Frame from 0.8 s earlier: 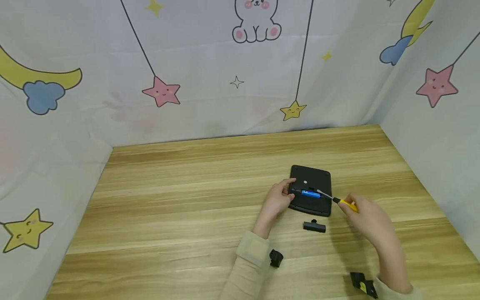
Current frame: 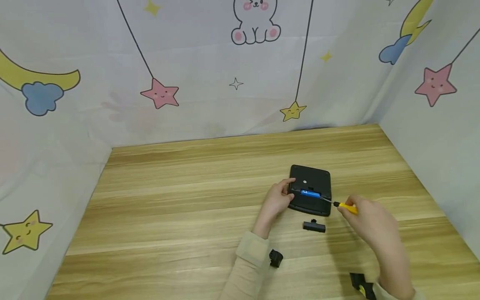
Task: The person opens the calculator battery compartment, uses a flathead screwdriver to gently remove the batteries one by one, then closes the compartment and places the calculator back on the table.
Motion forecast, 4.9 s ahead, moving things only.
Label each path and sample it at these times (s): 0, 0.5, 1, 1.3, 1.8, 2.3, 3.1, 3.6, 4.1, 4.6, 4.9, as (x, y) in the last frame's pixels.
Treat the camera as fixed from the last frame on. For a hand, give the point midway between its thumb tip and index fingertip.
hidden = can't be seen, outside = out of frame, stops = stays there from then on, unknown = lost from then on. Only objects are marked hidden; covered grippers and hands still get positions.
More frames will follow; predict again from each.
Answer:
yellow-handled screwdriver: (342, 206) (337, 203) (335, 201) (334, 200) (339, 202) (344, 203) (349, 205) stops

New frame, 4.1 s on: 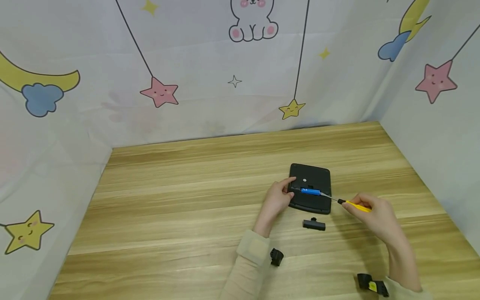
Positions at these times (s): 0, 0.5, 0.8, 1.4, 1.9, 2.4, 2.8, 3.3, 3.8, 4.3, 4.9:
yellow-handled screwdriver: (348, 203) (348, 204) (348, 205) (343, 206) (334, 203) (327, 208) (335, 209) (346, 201) (352, 204) (356, 205) (359, 208)
right hand: (339, 206) (339, 207) (339, 207) (335, 208) (328, 206) (319, 208) (324, 208) (338, 202) (345, 205) (350, 206) (352, 210)

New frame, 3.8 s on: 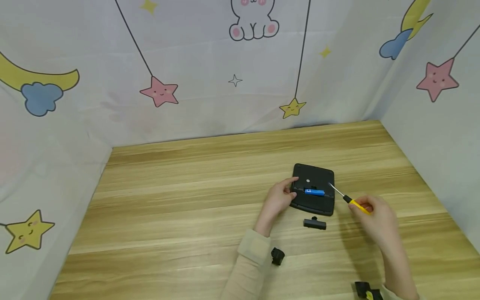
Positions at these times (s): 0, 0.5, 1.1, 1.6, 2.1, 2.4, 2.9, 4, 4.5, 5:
yellow-handled screwdriver: (353, 203) (357, 205) (360, 207) (361, 210) (362, 213) (361, 214) stops
right hand: (346, 204) (351, 206) (353, 209) (355, 211) (357, 214) (358, 214) (356, 216) (356, 216) stops

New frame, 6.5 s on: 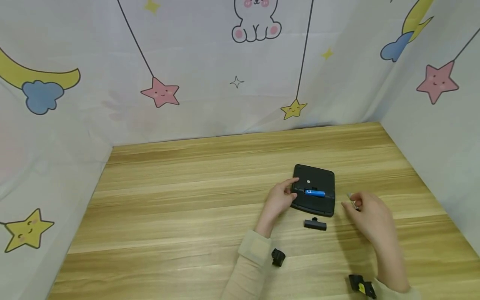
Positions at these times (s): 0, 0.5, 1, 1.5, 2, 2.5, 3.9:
right hand: (341, 201) (331, 195) (321, 192) (314, 192) (311, 192) stops

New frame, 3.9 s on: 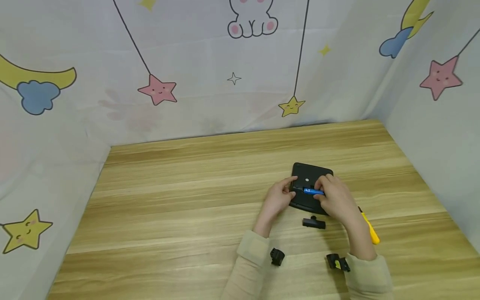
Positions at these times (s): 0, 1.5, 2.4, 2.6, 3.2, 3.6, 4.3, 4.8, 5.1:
blue battery: (314, 192) (327, 187) (340, 188) (343, 189) (346, 190) (344, 192) (343, 196) stops
right hand: (309, 192) (324, 187) (337, 187) (338, 188) (340, 190) (338, 194) (337, 197) stops

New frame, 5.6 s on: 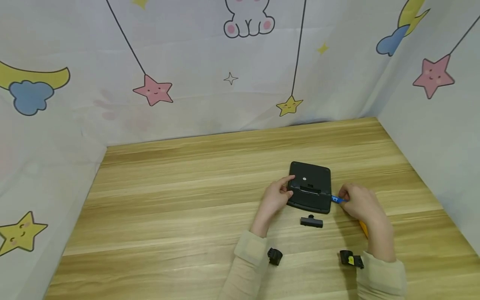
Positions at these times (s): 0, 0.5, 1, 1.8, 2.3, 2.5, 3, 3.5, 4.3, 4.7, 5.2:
right hand: (334, 199) (334, 200) (335, 199) (325, 195) (314, 201) (311, 204) (307, 210) (306, 217) stops

